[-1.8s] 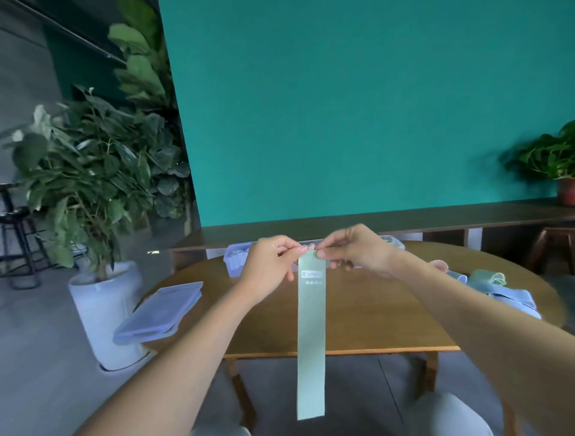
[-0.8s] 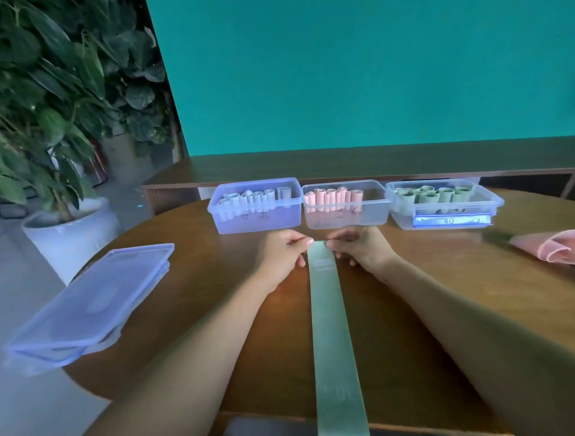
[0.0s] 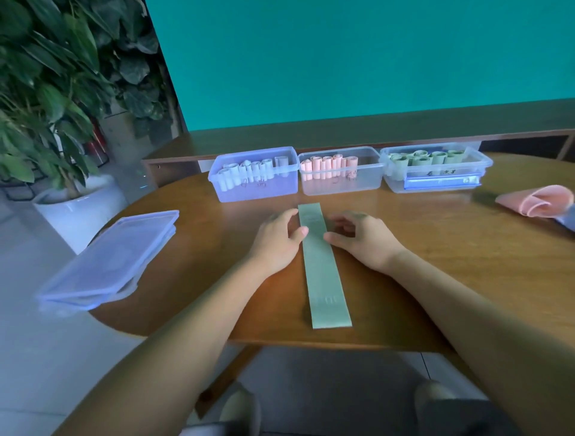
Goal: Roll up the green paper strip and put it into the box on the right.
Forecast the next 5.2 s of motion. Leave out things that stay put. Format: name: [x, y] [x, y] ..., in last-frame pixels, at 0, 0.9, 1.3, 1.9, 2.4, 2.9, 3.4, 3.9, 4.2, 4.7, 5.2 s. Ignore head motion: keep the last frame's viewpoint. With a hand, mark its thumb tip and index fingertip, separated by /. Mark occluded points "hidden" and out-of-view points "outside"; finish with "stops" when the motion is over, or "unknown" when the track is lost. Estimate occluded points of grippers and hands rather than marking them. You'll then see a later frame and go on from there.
green paper strip: [322, 261] [318, 258] [318, 260] [318, 259] [318, 258] [318, 257] [317, 255] [317, 251] [316, 248] [316, 245] [315, 242]
left hand: [304, 225]/[295, 208] [324, 315]/[319, 316] [319, 303]/[313, 305] [327, 318]/[327, 312] [321, 300]/[320, 303] [328, 307]/[325, 300] [322, 297]/[326, 289] [321, 287]/[324, 280] [323, 286]/[324, 281] [318, 271]/[320, 266] [321, 269]/[319, 258]
right hand: [325, 234]/[327, 218] [338, 316]/[338, 318] [336, 309]/[344, 310] [341, 324]/[333, 317] [337, 308]/[337, 309] [336, 297]/[338, 295] [336, 302]/[335, 301] [337, 293]/[333, 285] [335, 285]/[331, 283] [335, 279]/[330, 271] [335, 277]/[329, 265]

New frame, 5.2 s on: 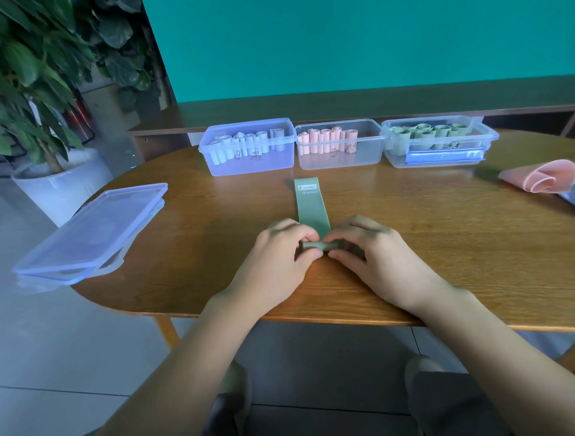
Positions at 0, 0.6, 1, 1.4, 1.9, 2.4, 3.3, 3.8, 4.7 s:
green paper strip: [313, 217] [312, 211] [313, 208] [312, 205] [312, 201] [310, 197] [307, 190] [307, 186] [305, 174]
left hand: [319, 244]/[317, 233] [312, 235]/[315, 227] [311, 227]/[313, 223] [312, 224]/[312, 217] [309, 215]/[311, 206] [310, 208]/[309, 196] [307, 198]/[307, 179] [303, 191]/[305, 172] [305, 179]/[305, 161]
right hand: [334, 253]/[327, 240] [333, 243]/[325, 232] [331, 232]/[322, 222] [329, 226]/[320, 216] [327, 214]/[318, 207] [326, 210]/[318, 200] [324, 203]/[313, 185] [325, 194]/[312, 178] [311, 180]/[307, 164]

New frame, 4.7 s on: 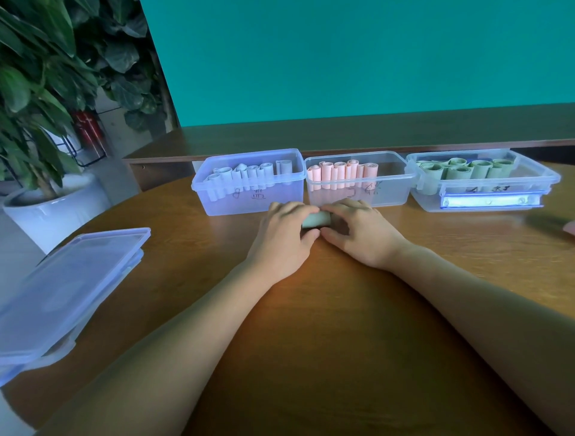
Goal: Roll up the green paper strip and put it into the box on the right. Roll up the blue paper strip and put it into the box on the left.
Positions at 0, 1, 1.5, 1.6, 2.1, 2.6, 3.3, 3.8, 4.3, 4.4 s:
green paper strip: [316, 219] [369, 219] [510, 164] [510, 149] [438, 172] [432, 183] [430, 182] [433, 178] [441, 178] [441, 178]
left hand: [316, 226]/[317, 204] [370, 228]/[366, 211] [488, 182]/[468, 163] [473, 182]/[455, 165] [427, 183]/[417, 165] [434, 187]/[424, 168] [443, 186]/[430, 171] [436, 189]/[425, 172] [497, 216]/[486, 192] [540, 237]/[521, 211]
right hand: [323, 227]/[319, 206] [388, 220]/[379, 212] [525, 157]/[519, 149] [525, 140]/[520, 137] [436, 169]/[439, 163] [425, 173]/[430, 168] [428, 178]/[432, 174] [452, 169]/[440, 168] [563, 197]/[552, 193] outside

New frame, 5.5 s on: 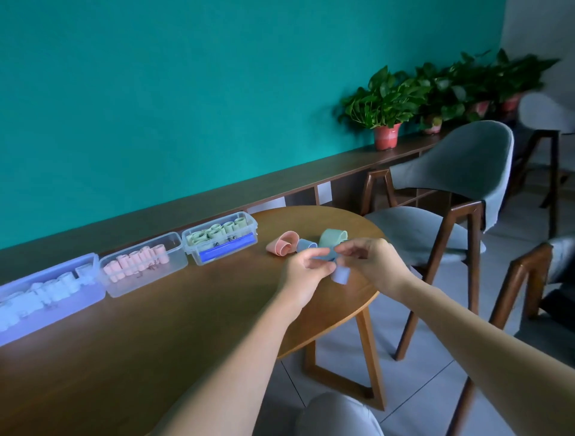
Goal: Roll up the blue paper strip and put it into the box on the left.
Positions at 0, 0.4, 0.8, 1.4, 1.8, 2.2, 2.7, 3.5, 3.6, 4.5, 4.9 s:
blue paper strip: [338, 265] [291, 267] [187, 288] [42, 397] [68, 430] [110, 409] [131, 378] [94, 380] [85, 383] stops
left hand: [334, 266]/[331, 252] [250, 230]/[251, 218] [124, 211]/[131, 207] outside [19, 321]/[30, 319] [73, 319]/[75, 321] [91, 312]/[92, 313] [82, 400]/[86, 375] [85, 431]/[91, 416] [88, 432]/[82, 433] outside/[99, 433]
right hand: [340, 263]/[336, 253] [263, 225]/[262, 213] [137, 213]/[145, 184] outside [39, 319]/[44, 325] [87, 317]/[90, 318] [108, 306]/[112, 309] [104, 414]/[102, 397] [110, 435]/[107, 420] [111, 421]/[122, 413] [116, 423]/[108, 428]

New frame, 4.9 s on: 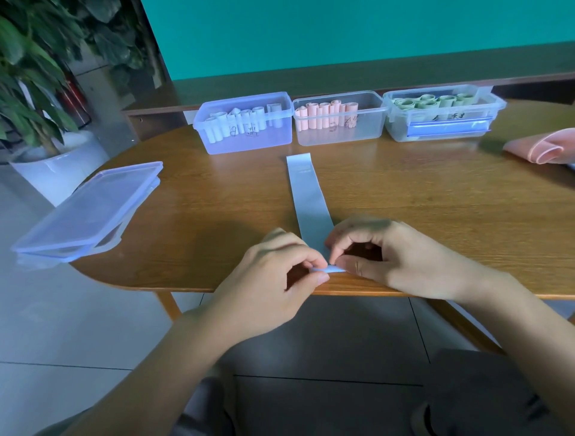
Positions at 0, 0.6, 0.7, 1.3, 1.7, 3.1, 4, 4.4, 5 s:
blue paper strip: [311, 209] [309, 207] [308, 207] [309, 206] [308, 204] [308, 195] [312, 208] [311, 206] [310, 202]
left hand: [320, 269]/[320, 264] [317, 254]/[318, 256] [317, 253]/[321, 254] [319, 254]/[320, 247] [319, 253]/[319, 246] [308, 231]/[313, 221] [307, 244]/[310, 242] [310, 242]/[311, 224] [308, 228]/[311, 218]
right hand: [340, 264]/[333, 265] [337, 261]/[334, 262] [336, 260]/[339, 260] [335, 264]/[332, 257] [336, 245]/[330, 248] [329, 234]/[322, 223] [335, 244]/[332, 240] [335, 238]/[329, 230] [332, 230]/[325, 222]

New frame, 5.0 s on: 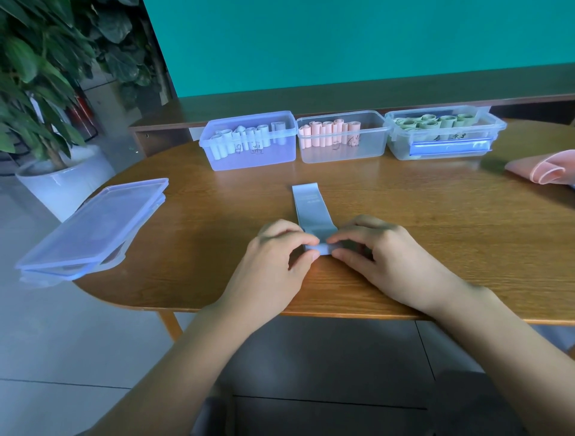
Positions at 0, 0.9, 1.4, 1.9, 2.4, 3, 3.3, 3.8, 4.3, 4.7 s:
blue paper strip: [314, 221] [313, 212] [312, 209] [312, 205] [312, 205] [315, 207] [317, 202] [317, 200] [315, 196] [311, 192]
left hand: [313, 248]/[316, 238] [310, 234]/[314, 222] [307, 230]/[312, 214] [305, 222]/[309, 206] [305, 220]/[309, 207] [305, 215]/[311, 202] [312, 204]/[308, 195] [309, 199]/[309, 196] [303, 195]/[307, 180] [310, 198]/[306, 183]
right hand: [337, 250]/[330, 242] [335, 242]/[323, 228] [332, 235]/[322, 217] [330, 228]/[319, 211] [330, 207]/[318, 194] [324, 179]/[304, 194] [329, 172]/[303, 190] stops

